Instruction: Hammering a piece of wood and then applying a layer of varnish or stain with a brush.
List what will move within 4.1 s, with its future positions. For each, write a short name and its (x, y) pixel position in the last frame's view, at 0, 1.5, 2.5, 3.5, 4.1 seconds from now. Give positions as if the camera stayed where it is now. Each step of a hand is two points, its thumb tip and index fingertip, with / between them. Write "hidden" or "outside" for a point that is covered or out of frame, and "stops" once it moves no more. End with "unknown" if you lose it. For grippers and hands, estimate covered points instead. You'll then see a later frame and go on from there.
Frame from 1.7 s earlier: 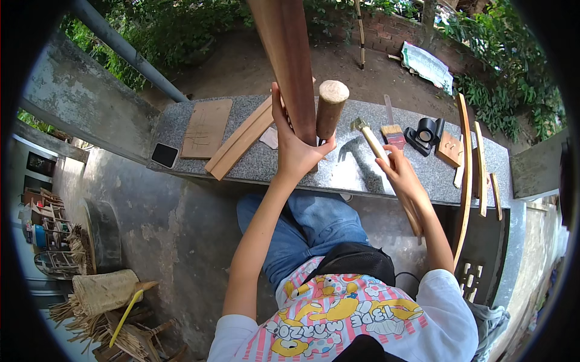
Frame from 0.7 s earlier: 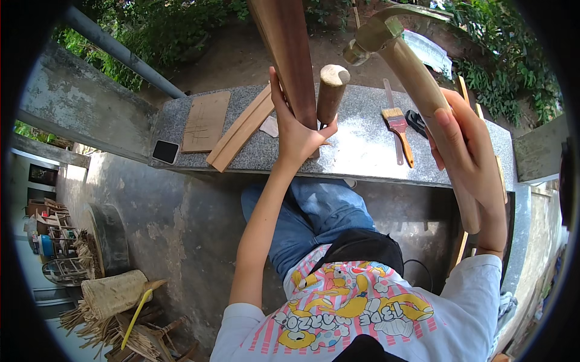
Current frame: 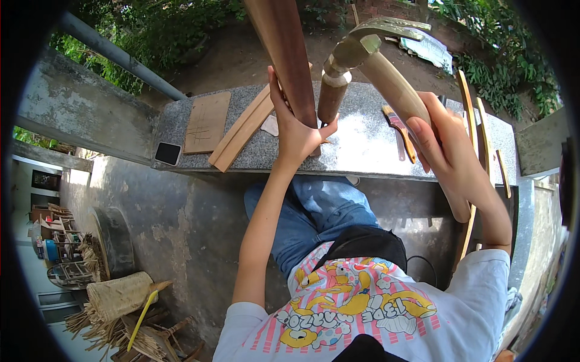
dark reddish-brown wooden plank: (286, 62) (279, 63) (234, 68) (220, 92) (203, 121)
wood-handled chisel: (330, 101) (324, 102) (303, 108) (317, 130) (337, 141)
claw hammer: (405, 104) (450, 75) (365, 140) (370, 127) (370, 127)
left hand: (334, 121)/(267, 75) (330, 122)/(262, 79) (316, 125)/(265, 94) (271, 89)/(241, 72) (227, 108)/(199, 92)
right hand: (420, 112)/(414, 99) (462, 96)/(442, 100) (352, 138)/(353, 121) (300, 132)/(302, 122) (352, 123)/(347, 122)

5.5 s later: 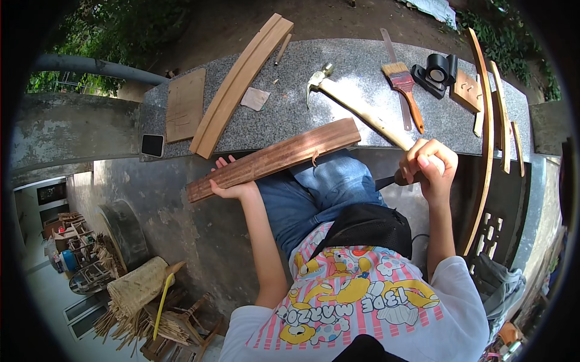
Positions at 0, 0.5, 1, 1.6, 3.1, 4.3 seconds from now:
dark reddish-brown wooden plank: (276, 158) (286, 140) (283, 139) (278, 141) (286, 139) (282, 124)
wood-handled chisel: (401, 177) (402, 175) (383, 145) (353, 136) hidden hidden
light grooved wooden beam: (237, 81) (237, 81) (237, 81) (231, 82) (219, 76) (219, 76)
left hand: (209, 181)/(212, 167) (220, 166)/(224, 154) (234, 166)/(222, 176) (223, 138)/(201, 118) (335, 140)/(331, 141) (337, 168)/(336, 165)
right hand: (418, 156)/(418, 165) (428, 158)/(425, 168) (369, 144)/(365, 115) (352, 133)/(358, 99) (351, 133)/(359, 101) (349, 133)/(366, 103)

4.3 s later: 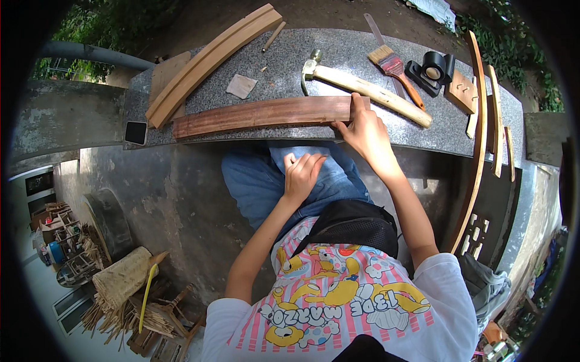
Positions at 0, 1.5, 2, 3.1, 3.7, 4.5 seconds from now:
dark reddish-brown wooden plank: (270, 113) (269, 116) (274, 133) (278, 185) (286, 202) (264, 174)
wood-handled chisel: hidden (393, 156) (396, 142) (409, 130) stops
left hand: (325, 161)/(323, 158) (250, 134)/(227, 110) (258, 157)/(233, 138) (258, 220)/(242, 208) (268, 235)/(252, 223) (247, 207)/(228, 193)
right hand: (339, 126)/(358, 96) (368, 127)/(372, 108) (438, 104)/(435, 111) (446, 121)/(434, 118) stops

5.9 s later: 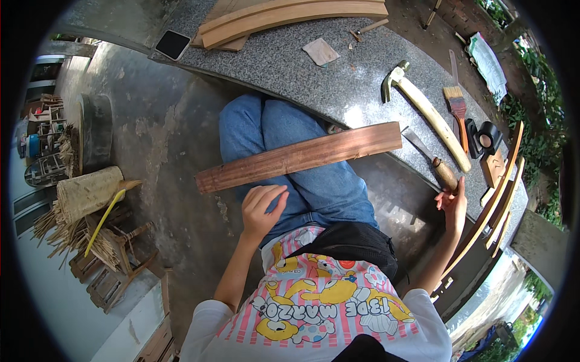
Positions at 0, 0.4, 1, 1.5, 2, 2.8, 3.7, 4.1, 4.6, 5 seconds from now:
dark reddish-brown wooden plank: (301, 156) (303, 153) (309, 140) (308, 141) (300, 143) (295, 145) (295, 145) (295, 145) (295, 146) (301, 144)
orange-handled paintbrush: (459, 112) (459, 112) (459, 114) (452, 107) (422, 122) (371, 134) (344, 138) (325, 147) (220, 162) (366, 123)
left hand: (289, 202)/(281, 186) (291, 171)/(273, 144) (295, 156)/(288, 129) (297, 155)/(287, 128) (324, 165)/(313, 137) (391, 133)/(384, 120) (347, 128)/(341, 121) (338, 135)/(331, 127) (229, 145)/(221, 142) (380, 123)/(374, 114)
right hand: (465, 177)/(446, 187) (457, 162)/(445, 192) (464, 146)/(469, 147) (455, 117)/(456, 118) (425, 139)/(427, 144) (393, 170)/(390, 181) (412, 164)/(406, 174) (421, 172)/(415, 182) (402, 130)/(406, 111) (406, 139)/(418, 118)

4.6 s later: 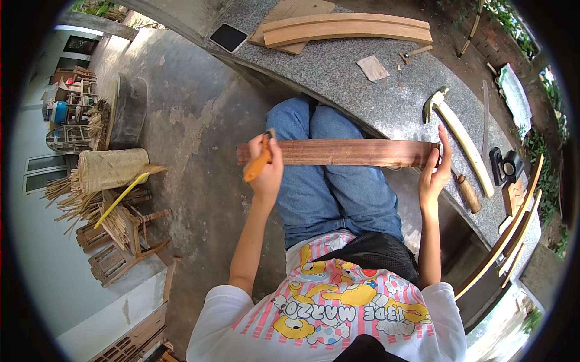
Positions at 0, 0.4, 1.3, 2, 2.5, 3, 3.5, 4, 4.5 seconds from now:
dark reddish-brown wooden plank: (339, 152) (344, 151) (341, 151) (342, 152) (338, 153) (335, 151) (336, 149) (334, 162) (334, 165)
orange-handled paintbrush: (263, 157) (407, 141) (419, 137) (216, 168) (407, 164) (208, 168) (224, 159) (222, 173) (358, 153)
left hand: (275, 141)/(268, 137) (419, 141)/(413, 132) (426, 138)/(422, 125) (223, 159)/(215, 158) (420, 162)/(419, 146) (208, 159)/(216, 164) (224, 150)/(229, 150) (215, 163)/(226, 148) (365, 145)/(368, 147)
right hand: (437, 150)/(442, 133) (440, 159)/(451, 141) (440, 158)/(448, 141) (447, 157)/(448, 141) (447, 157)/(447, 141) (441, 150)/(437, 138) (417, 150)/(429, 152) (418, 184)/(435, 168) (415, 184)/(426, 163)

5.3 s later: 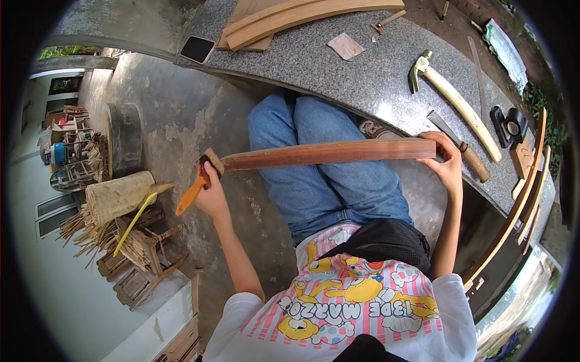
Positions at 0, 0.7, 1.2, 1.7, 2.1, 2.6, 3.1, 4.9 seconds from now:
orange-handled paintbrush: (202, 178) (342, 147) (262, 161) (367, 151) (205, 186) (400, 160) (291, 158) (304, 132)
left hand: (212, 161)/(208, 163) (358, 141)/(352, 127) (274, 148)/(266, 138) (384, 145)/(381, 130) (211, 170)/(205, 163) (403, 160)/(402, 152) (288, 147)/(301, 143) (289, 125)/(296, 116)

